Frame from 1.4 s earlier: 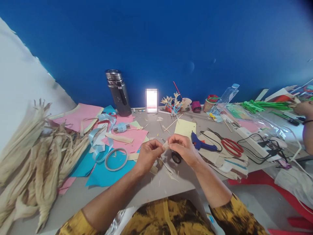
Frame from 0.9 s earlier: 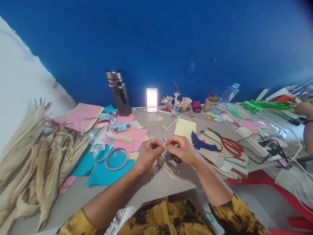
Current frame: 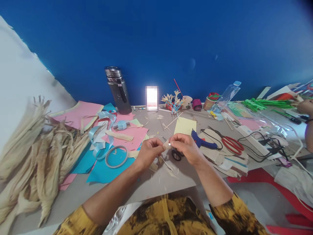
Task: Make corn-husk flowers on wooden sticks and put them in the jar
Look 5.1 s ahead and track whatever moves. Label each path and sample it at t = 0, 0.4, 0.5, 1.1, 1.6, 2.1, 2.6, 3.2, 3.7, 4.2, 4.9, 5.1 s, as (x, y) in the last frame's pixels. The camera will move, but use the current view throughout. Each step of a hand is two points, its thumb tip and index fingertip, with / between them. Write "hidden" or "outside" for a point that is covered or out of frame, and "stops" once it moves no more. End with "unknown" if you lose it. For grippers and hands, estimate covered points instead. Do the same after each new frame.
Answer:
small corn-husk flower petals: (166, 144) (167, 145) (166, 145) (167, 145) (165, 138) (164, 137) (164, 138) (165, 139) (166, 139) (170, 138) (166, 137) (164, 135)
left hand: (166, 148)/(163, 151) (167, 148)/(163, 151) (168, 148)/(162, 152) (167, 149)/(163, 152) (166, 142)/(162, 144) (164, 141)/(160, 142) (166, 143)/(164, 143) (166, 143)/(164, 145) (166, 143)/(165, 146) (166, 143)/(165, 144) (165, 142)/(162, 145) (164, 141)/(161, 144)
right hand: (171, 144)/(172, 146) (170, 148)/(171, 149) (171, 148)/(171, 149) (173, 146)/(174, 147) (179, 143)/(179, 146) (168, 144)/(167, 142) (168, 139)/(171, 144) (167, 142)/(167, 146) (165, 144)/(167, 145) (169, 140)/(171, 144) (173, 144)/(171, 145) (176, 147)/(174, 154)

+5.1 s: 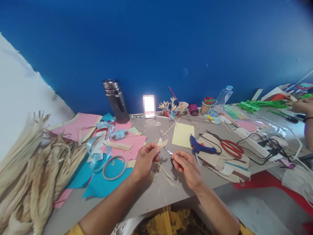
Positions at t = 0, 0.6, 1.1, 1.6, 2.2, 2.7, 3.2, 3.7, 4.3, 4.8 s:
blue hot glue gun: (199, 147) (199, 147) (199, 147) (199, 147) (199, 147) (199, 147) (199, 147) (199, 147) (198, 146) (218, 140)
right hand: (174, 154)/(173, 161) (169, 156)/(167, 161) (165, 159)/(163, 161) (166, 146)/(165, 146) (163, 146)/(165, 152) (171, 144)/(167, 148) (176, 149)/(174, 151) (182, 152)/(180, 153) (203, 151)/(199, 146) (209, 149)/(207, 141)

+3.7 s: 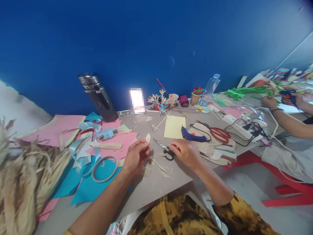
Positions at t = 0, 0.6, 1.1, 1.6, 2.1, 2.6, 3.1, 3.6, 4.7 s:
blue hot glue gun: (190, 136) (189, 137) (206, 129) (171, 153) (171, 153) (171, 152) (173, 152) (178, 147) (190, 136)
right hand: (174, 144)/(171, 146) (194, 141)/(190, 137) (199, 139)/(197, 131) (170, 158)/(174, 154) (169, 159)/(176, 155) (169, 159)/(177, 156) (170, 156)/(178, 155) (179, 148)/(180, 146) (168, 155)/(165, 157)

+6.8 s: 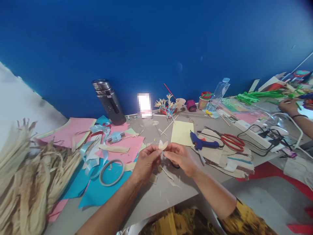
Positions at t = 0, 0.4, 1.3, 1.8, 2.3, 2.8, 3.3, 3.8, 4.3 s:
small corn-husk flower petals: (162, 146) (163, 146) (162, 146) (160, 145) (165, 144) (161, 146) (166, 146) (163, 146) (155, 141)
left hand: (162, 150)/(160, 153) (164, 151)/(161, 154) (162, 149)/(159, 153) (161, 148)/(158, 153) (160, 148)/(160, 151) (162, 150)/(159, 155) (163, 150)/(161, 151) (162, 149)/(159, 155) (155, 145)/(152, 148)
right hand: (164, 155)/(163, 153) (163, 150)/(165, 153) (166, 144)/(166, 148) (165, 144)/(168, 149) (169, 142)/(171, 147) (168, 144)/(168, 150) (171, 145)/(172, 150) (169, 143)/(170, 148) (184, 173)/(185, 181)

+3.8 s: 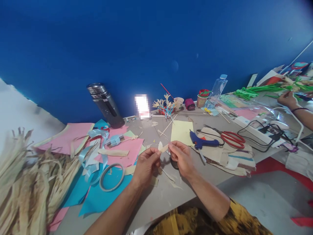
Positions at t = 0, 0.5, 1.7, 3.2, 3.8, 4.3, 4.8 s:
small corn-husk flower petals: (162, 148) (154, 142) (146, 127) (159, 134) (173, 135) (175, 134) (171, 140)
left hand: (161, 151)/(158, 156) (154, 147)/(151, 150) (146, 130)/(144, 135) (157, 138)/(157, 144) (143, 156)/(142, 162) (150, 162)/(150, 168) (152, 159)/(152, 161)
right hand: (169, 144)/(169, 149) (184, 174)/(186, 181) (154, 153)/(160, 162) (165, 132)/(166, 139) (177, 132)/(178, 138) (178, 133)/(181, 137) (175, 137)/(178, 143)

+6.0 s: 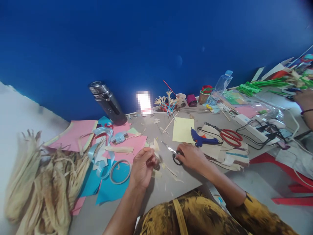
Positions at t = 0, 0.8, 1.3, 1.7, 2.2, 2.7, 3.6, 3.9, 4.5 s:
small corn-husk flower petals: (155, 146) (151, 138) (151, 137) (154, 137) (155, 137) (155, 137) (157, 140) (156, 138) (157, 135)
black-handled scissors: (175, 154) (169, 152) (167, 154) (166, 156) (167, 156) (167, 156) (178, 147) (175, 150) (166, 156)
left hand: (154, 151)/(151, 154) (151, 142)/(150, 147) (152, 140)/(150, 145) (156, 141)/(154, 146) (156, 141)/(154, 147) (156, 141)/(153, 147) (156, 144)/(154, 148) (156, 143)/(154, 146) (158, 141)/(156, 145)
right hand: (178, 154)/(178, 153) (171, 160)/(167, 160) (166, 162)/(164, 163) (164, 163)/(165, 164) (162, 163)/(167, 165) (162, 163)/(168, 167) (175, 153)/(180, 151) unknown

